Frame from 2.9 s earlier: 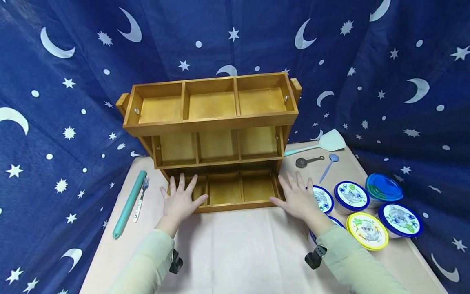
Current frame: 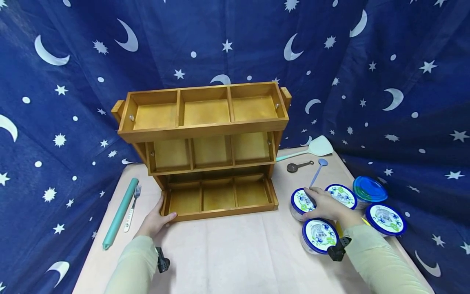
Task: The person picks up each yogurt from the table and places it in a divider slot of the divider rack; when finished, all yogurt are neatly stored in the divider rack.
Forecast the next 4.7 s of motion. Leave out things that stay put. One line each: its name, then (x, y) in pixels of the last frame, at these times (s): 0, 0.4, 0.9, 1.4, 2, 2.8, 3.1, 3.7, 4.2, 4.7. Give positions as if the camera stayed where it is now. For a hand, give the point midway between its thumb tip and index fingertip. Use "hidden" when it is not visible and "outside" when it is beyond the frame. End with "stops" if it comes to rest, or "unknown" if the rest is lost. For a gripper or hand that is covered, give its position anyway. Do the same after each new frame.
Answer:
blue-lidded yogurt cup: (303, 203) (300, 200) (298, 190) (285, 189) (265, 186) (255, 187) stops
right hand: (308, 203) (306, 199) (304, 189) (291, 188) (271, 185) (261, 186) (260, 188) (262, 187) (280, 188) (294, 191)

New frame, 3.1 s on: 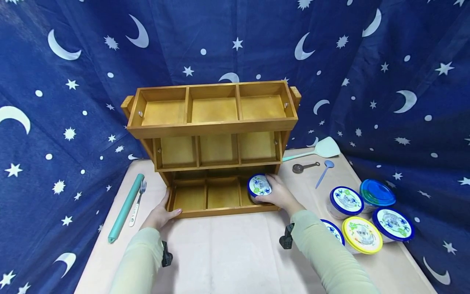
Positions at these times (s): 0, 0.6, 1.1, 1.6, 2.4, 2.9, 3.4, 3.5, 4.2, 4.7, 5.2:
blue-lidded yogurt cup: (333, 232) (333, 232) (333, 232) (333, 232) (333, 232) (333, 232) (327, 242) (328, 241) (324, 235) (318, 229) (313, 224)
right hand: (265, 188) (267, 187) (285, 188) (300, 192) (310, 214) (313, 223) (310, 224) (310, 224) (307, 218) (304, 211) (307, 218)

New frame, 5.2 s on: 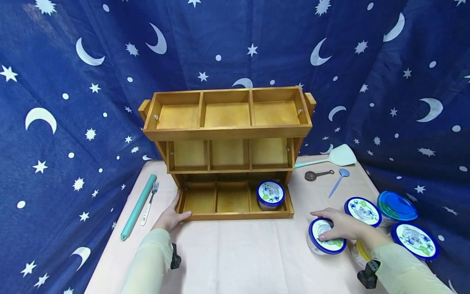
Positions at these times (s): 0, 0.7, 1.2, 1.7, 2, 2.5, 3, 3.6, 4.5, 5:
blue-lidded yogurt cup: (326, 237) (323, 236) (318, 232) (295, 228) (275, 228) (252, 215) (239, 202) (234, 193) stops
right hand: (319, 227) (324, 238) (319, 232) (298, 230) (278, 230) (254, 218) (240, 203) (236, 195) stops

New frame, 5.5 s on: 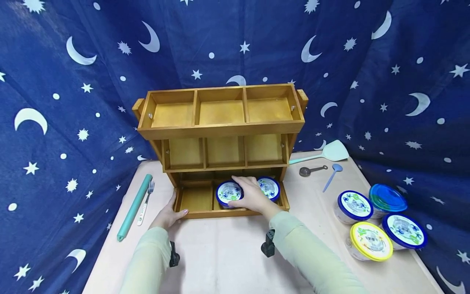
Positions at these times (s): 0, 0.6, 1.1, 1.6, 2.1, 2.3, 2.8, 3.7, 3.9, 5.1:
blue-lidded yogurt cup: (354, 207) (354, 207) (354, 207) (354, 207) (354, 207) (354, 207) (350, 206) (340, 203) (335, 202) (327, 199)
right hand: (234, 192) (256, 191) (289, 188) (318, 184) (340, 187) (345, 189) (356, 199) (346, 201) (342, 201) (335, 199)

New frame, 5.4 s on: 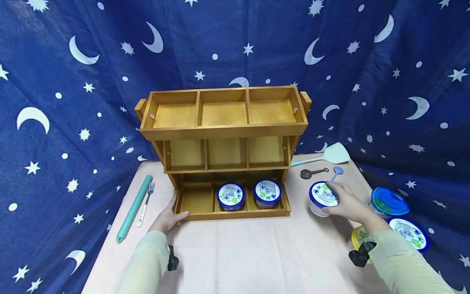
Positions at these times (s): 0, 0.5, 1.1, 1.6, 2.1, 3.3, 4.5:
blue-lidded yogurt cup: (323, 198) (313, 194) (289, 195) (251, 200) (225, 201) (199, 196) (197, 198)
right hand: (331, 197) (319, 193) (293, 194) (255, 200) (229, 202) (203, 197) (203, 201)

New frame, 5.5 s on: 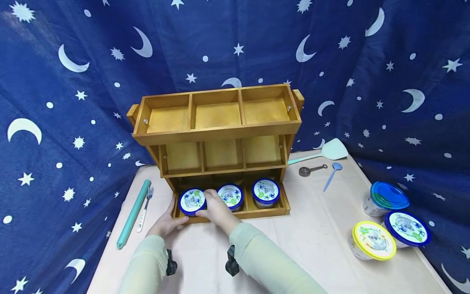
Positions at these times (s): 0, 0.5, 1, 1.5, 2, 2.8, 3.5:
right hand: (203, 204) (220, 201) (253, 194) (277, 199) (306, 200) (344, 215) (355, 229)

